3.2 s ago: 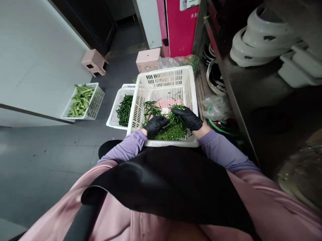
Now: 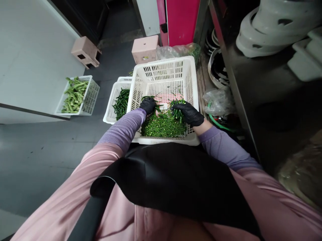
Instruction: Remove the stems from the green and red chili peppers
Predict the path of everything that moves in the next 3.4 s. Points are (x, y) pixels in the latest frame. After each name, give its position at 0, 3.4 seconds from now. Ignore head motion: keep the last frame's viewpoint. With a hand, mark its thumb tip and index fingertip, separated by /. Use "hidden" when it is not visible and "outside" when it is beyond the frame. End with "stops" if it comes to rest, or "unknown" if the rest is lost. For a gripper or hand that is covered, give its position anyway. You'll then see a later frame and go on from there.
small handful of green chili peppers: (151, 102) (169, 95)
left hand: (154, 108)/(155, 106) (170, 89)/(170, 90)

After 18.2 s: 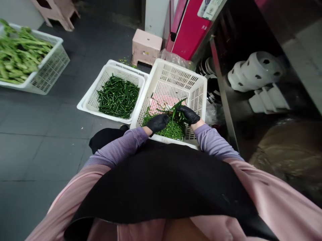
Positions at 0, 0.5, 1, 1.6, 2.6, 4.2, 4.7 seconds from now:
handful of long green chili peppers: (177, 108) (176, 112) (180, 112) (171, 113) (175, 108) hidden hidden
left hand: (169, 119)/(168, 122) (175, 118)/(171, 125) (168, 119)/(167, 120) (166, 123)/(166, 125) (166, 114)/(163, 120) unknown
right hand: (170, 108)/(176, 111) (170, 109)/(169, 110) (174, 109)/(175, 111) (163, 116)/(168, 116) (175, 114)/(176, 113) (147, 98)/(148, 98) (151, 103)/(151, 105)

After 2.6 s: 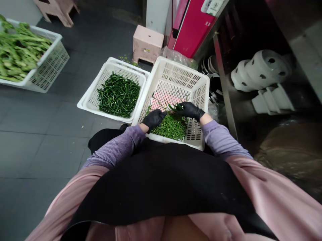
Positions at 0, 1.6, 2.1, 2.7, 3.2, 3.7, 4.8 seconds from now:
right hand: (176, 114)/(177, 113) (147, 97)/(149, 97) (151, 103)/(151, 104) (159, 101)/(161, 102) (184, 106)/(183, 101) (173, 118)/(168, 112) unknown

